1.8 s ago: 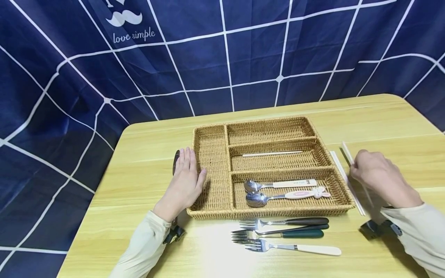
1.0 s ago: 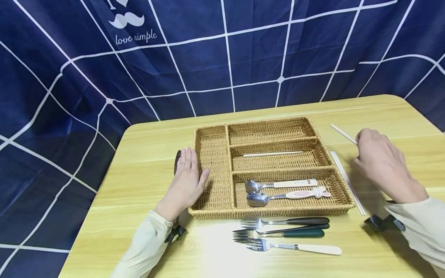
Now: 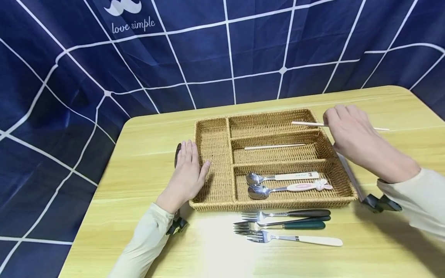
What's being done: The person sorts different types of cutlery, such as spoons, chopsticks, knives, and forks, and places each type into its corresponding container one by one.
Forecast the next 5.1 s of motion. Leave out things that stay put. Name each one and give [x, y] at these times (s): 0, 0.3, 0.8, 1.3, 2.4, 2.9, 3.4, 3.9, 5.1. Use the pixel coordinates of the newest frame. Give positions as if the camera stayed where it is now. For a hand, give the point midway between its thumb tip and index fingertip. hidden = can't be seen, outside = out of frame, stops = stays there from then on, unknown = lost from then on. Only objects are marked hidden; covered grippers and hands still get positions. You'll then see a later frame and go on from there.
white chopstick: [340, 126] [332, 124] [320, 118] [306, 118] [276, 147] stops
right hand: [346, 130] [338, 126] [326, 120] [313, 121] [282, 148] [280, 148] [281, 146] [299, 124] [359, 131]

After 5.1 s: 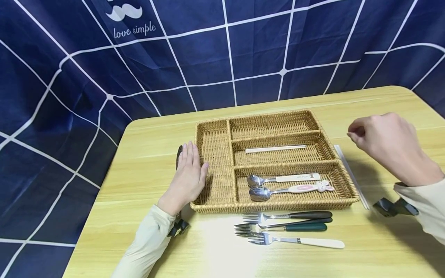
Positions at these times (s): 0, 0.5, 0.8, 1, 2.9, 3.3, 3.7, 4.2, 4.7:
white chopstick: [353, 175] [353, 175] [353, 175] [353, 175] [361, 168] [366, 165] [366, 160] [373, 148] [369, 145]
right hand: [359, 133] [365, 149] [358, 157] [355, 161] [367, 170] [373, 166] [374, 160] [376, 151] [371, 151]

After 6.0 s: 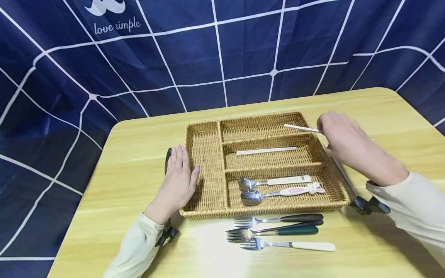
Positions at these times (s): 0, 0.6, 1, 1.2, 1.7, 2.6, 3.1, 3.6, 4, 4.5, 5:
white chopstick: [330, 134] [317, 138] [307, 137] [300, 136] [291, 127] [269, 152] stops
right hand: [336, 136] [328, 142] [320, 141] [315, 138] [302, 132] [276, 153] [280, 155] [279, 154] [295, 122] [347, 120] [356, 133]

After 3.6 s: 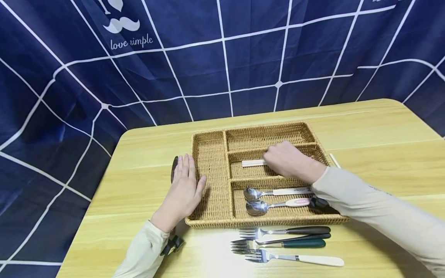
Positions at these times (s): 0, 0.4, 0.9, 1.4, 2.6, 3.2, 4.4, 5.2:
white chopstick: [335, 161] [335, 161] [335, 161] [335, 161] [350, 185] [351, 184] [363, 169] [358, 149]
right hand: [284, 163] [299, 131] [352, 131] [361, 144] [357, 171] [356, 177] [369, 169] [365, 154]

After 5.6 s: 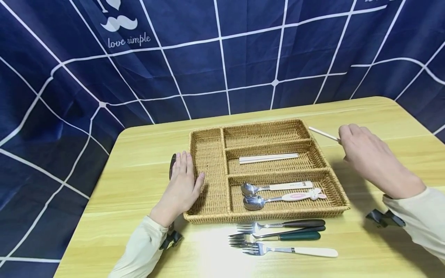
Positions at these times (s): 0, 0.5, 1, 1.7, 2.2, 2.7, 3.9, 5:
white chopstick: [349, 144] [343, 140] [335, 134] [310, 133] [293, 133] [275, 141] [268, 156] [268, 157]
right hand: [356, 149] [350, 142] [341, 135] [317, 131] [300, 131] [283, 140] [271, 163] [304, 220]

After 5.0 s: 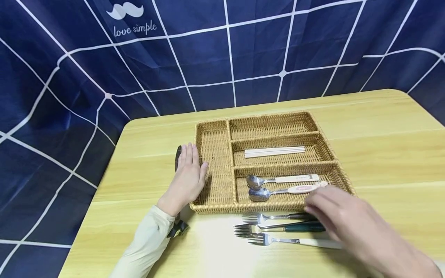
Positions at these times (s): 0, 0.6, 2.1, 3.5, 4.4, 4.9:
white-handled fork: [296, 241] [297, 242] [292, 171] [279, 114] [271, 125] [270, 130]
right hand: [312, 212] [314, 244] [324, 173] [298, 115] [293, 121] [291, 121]

